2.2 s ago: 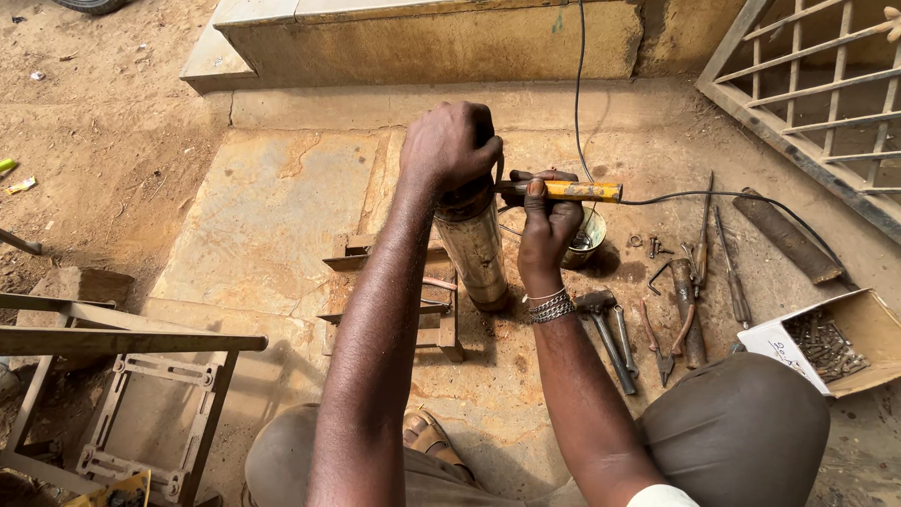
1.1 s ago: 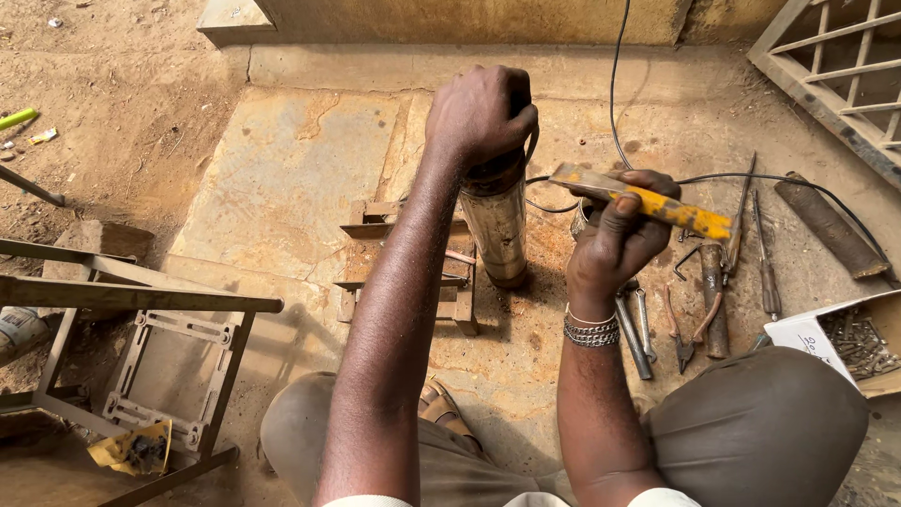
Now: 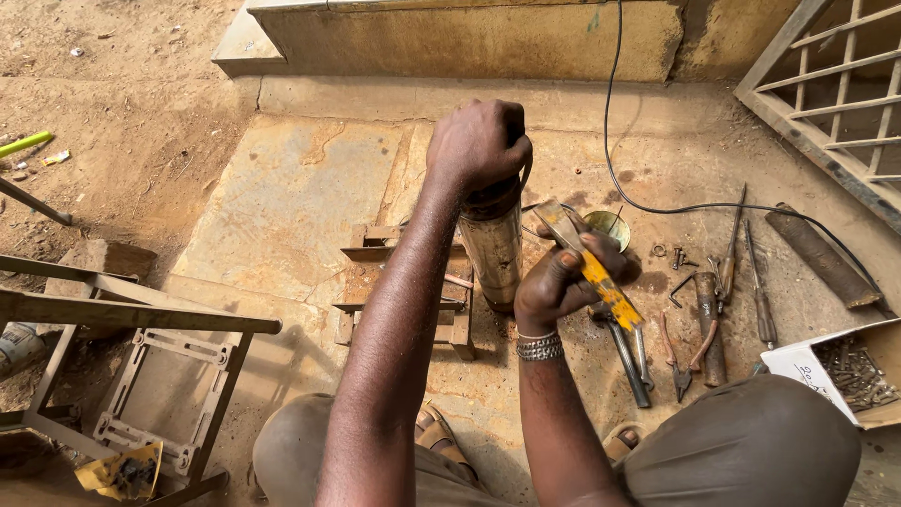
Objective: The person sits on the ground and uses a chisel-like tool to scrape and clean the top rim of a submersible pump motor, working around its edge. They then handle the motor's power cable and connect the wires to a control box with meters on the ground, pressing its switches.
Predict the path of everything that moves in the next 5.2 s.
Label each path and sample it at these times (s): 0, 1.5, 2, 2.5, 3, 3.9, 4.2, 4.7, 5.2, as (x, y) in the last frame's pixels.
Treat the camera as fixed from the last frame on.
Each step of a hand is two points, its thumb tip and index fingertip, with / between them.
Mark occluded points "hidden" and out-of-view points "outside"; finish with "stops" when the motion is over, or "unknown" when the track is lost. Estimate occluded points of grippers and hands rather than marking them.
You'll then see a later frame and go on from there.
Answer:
yellow-handled chisel: (588, 265) (545, 237) (539, 240) (567, 263) (587, 250) (568, 203) (572, 207) (566, 207) (561, 206)
black motor power cable: (529, 207) hidden hidden (516, 204) (520, 202) (510, 165) (509, 172) stops
left hand: (523, 141)/(514, 134) (517, 131)/(506, 124) (515, 133)/(504, 128) (508, 134)/(500, 130) (507, 134)/(496, 129) (500, 142)/(491, 138) (498, 144)/(490, 143) (495, 148)/(489, 149) (493, 151)/(486, 153)
right hand: (558, 239)/(568, 224) (531, 225)/(548, 215) (524, 228)/(543, 221) (534, 236)/(555, 224) (542, 219)/(557, 210) (548, 196)/(553, 196) (548, 198)/(551, 192) (545, 197)/(547, 192) (539, 197)/(541, 193)

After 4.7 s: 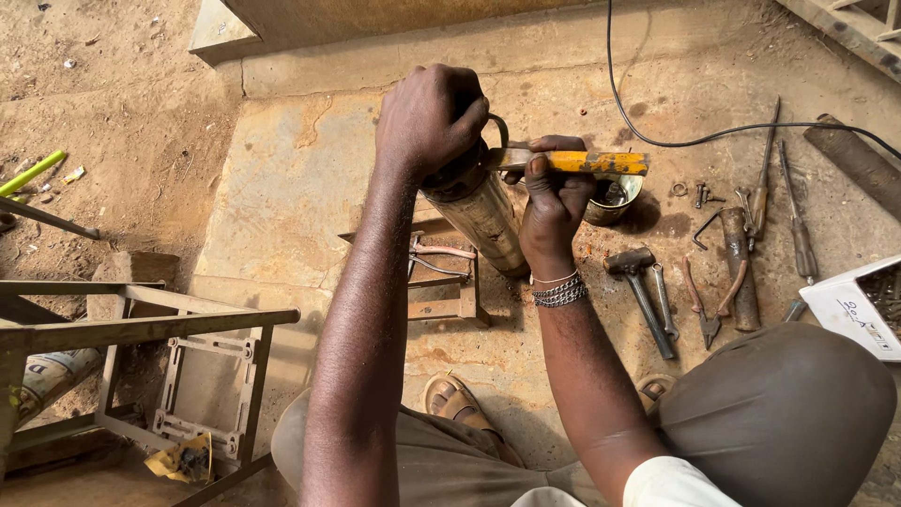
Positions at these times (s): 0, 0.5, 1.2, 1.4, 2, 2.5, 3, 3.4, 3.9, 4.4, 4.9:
yellow-handled chisel: (569, 161) (565, 159) (587, 182) (605, 177) (557, 186) (534, 202) (585, 167) (583, 140) (569, 158) (569, 151) (560, 163)
cylindrical submersible pump motor: (479, 208) (476, 211) (480, 214) (491, 220) (483, 222) (487, 189) (486, 206) (487, 201) (483, 202) (479, 204) (473, 203)
black motor power cable: (501, 131) (501, 130) (544, 165) (540, 164) (550, 165) (489, 253) (497, 247) (483, 246) (473, 246) (464, 240) (473, 241)
left hand: (482, 103)/(476, 105) (480, 108)/(474, 110) (501, 124)/(474, 112) (501, 153)/(488, 125) (491, 197)/(488, 159) (478, 172)/(474, 109) (467, 173)/(481, 131) (458, 179)/(464, 142) (461, 171)/(460, 146) (458, 129)/(446, 138) (454, 128)/(442, 132)
right hand: (544, 153)/(547, 145) (538, 153)/(541, 147) (573, 176)/(565, 175) (611, 169)/(580, 174) (551, 181)/(534, 183) (511, 200)/(507, 192) (572, 165)/(592, 148) (581, 139)/(585, 125) (572, 158)/(582, 145) (574, 153)/(581, 140) (555, 166)/(570, 151)

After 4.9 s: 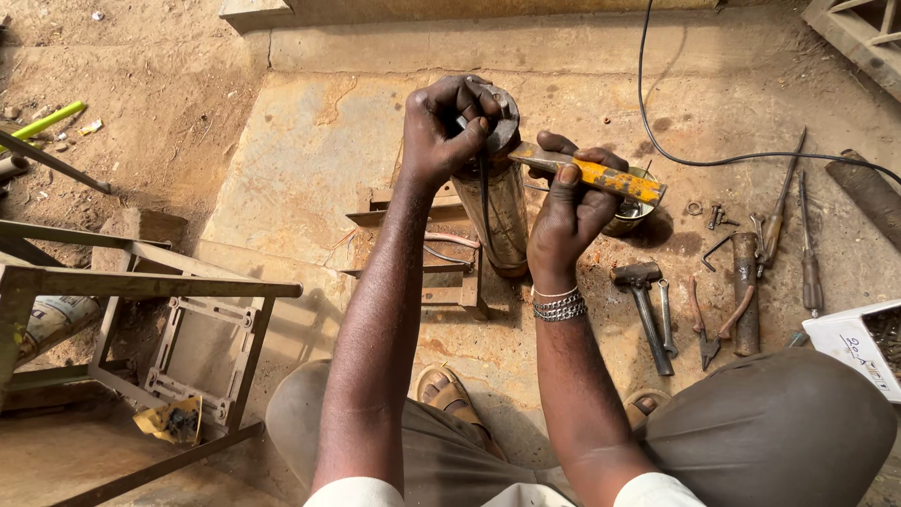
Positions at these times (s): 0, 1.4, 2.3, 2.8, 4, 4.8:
yellow-handled chisel: (587, 172) (601, 200) (639, 174) (648, 149) (611, 146) (580, 142)
cylindrical submersible pump motor: (493, 201) (502, 200) (505, 190) (501, 188) (501, 187) (500, 180)
black motor power cable: (489, 239) (514, 220) (519, 233) (511, 249) (518, 254) (514, 231)
right hand: (582, 174)/(598, 160) (578, 181)/(592, 171) (596, 157)/(605, 146) (610, 144)/(612, 129) (616, 141)/(609, 129) (604, 136)/(594, 132)

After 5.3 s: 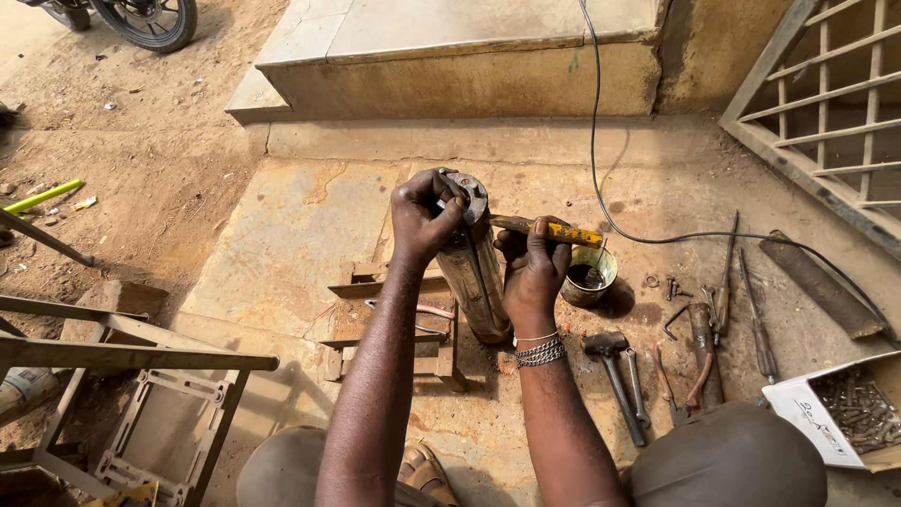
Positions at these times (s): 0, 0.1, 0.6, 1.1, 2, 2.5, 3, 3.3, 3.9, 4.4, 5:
yellow-handled chisel: (546, 230) (548, 235) (571, 259) (557, 287) (540, 270) (538, 268) (532, 268) (557, 272) (541, 284) (573, 273) (540, 415)
cylindrical submersible pump motor: (472, 270) (471, 274) (462, 276) (458, 277) (468, 271) (468, 271) (470, 273) (473, 271) (467, 272) (465, 271) (436, 288)
black motor power cable: (486, 296) (487, 297) (481, 336) (456, 322) (454, 310) (456, 313) (457, 313) (458, 315) (456, 313) (468, 323) (490, 317)
left hand: (455, 200)/(450, 202) (459, 197)/(451, 202) (473, 247)/(463, 179) (465, 250)/(474, 183) (468, 243)/(475, 177) (465, 247)/(473, 175) (465, 245)/(471, 172) (462, 246)/(470, 178) (463, 248)/(472, 174) (467, 248)/(475, 173) (477, 222)/(470, 184)
right hand: (540, 222)/(541, 219) (544, 229)/(545, 225) (568, 259)/(576, 246) (535, 278)/(554, 266) (522, 262)/(539, 251) (525, 264)/(546, 252) (520, 262)/(541, 254) (527, 257)/(546, 247) (515, 263)/(531, 257) (542, 254)/(551, 253) (529, 391)/(545, 390)

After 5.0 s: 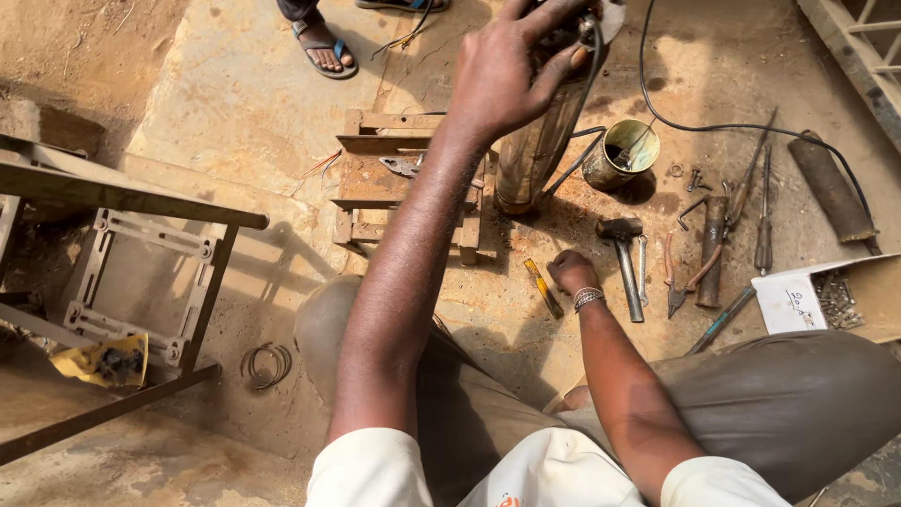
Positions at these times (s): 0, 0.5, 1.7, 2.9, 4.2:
cylindrical submersible pump motor: (542, 127) (550, 124) (571, 98) stops
black motor power cable: (563, 176) (566, 201) (675, 238) (623, 176) (558, 300)
left hand: (573, 56)/outside (588, 69)/outside (400, 15)/(436, 1) outside outside
right hand: (543, 264)/(556, 264) (521, 231)/(533, 225) (678, 151)/(686, 139) (642, 222)/(631, 214) (573, 109)/outside

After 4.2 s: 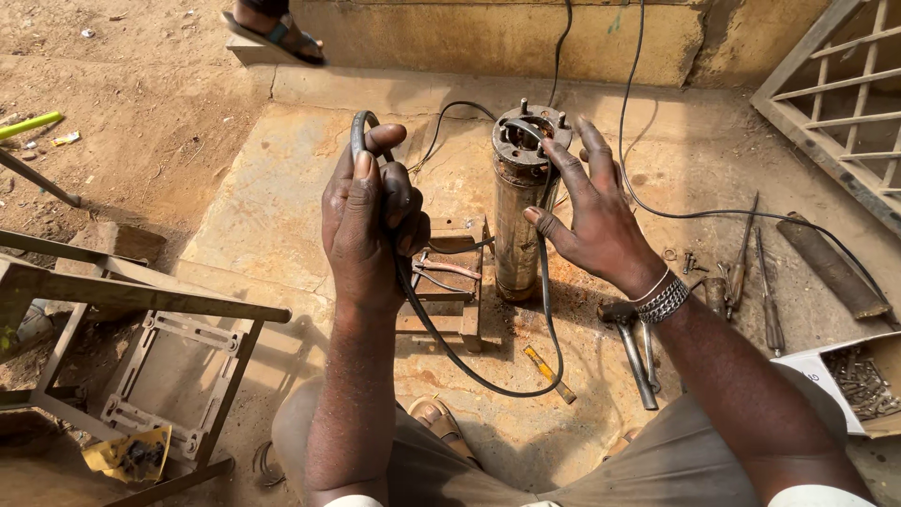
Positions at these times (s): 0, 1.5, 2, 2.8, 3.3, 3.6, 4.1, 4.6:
black motor power cable: (493, 387) (398, 228) (424, 80) outside outside outside outside (409, 168)
left hand: (365, 159)/(400, 134) (404, 235)/(423, 269) (464, 370)/(481, 345) outside outside outside outside outside
right hand: (524, 220)/(540, 141) (521, 368)/(505, 320) (424, 106)/(388, 154) outside unknown

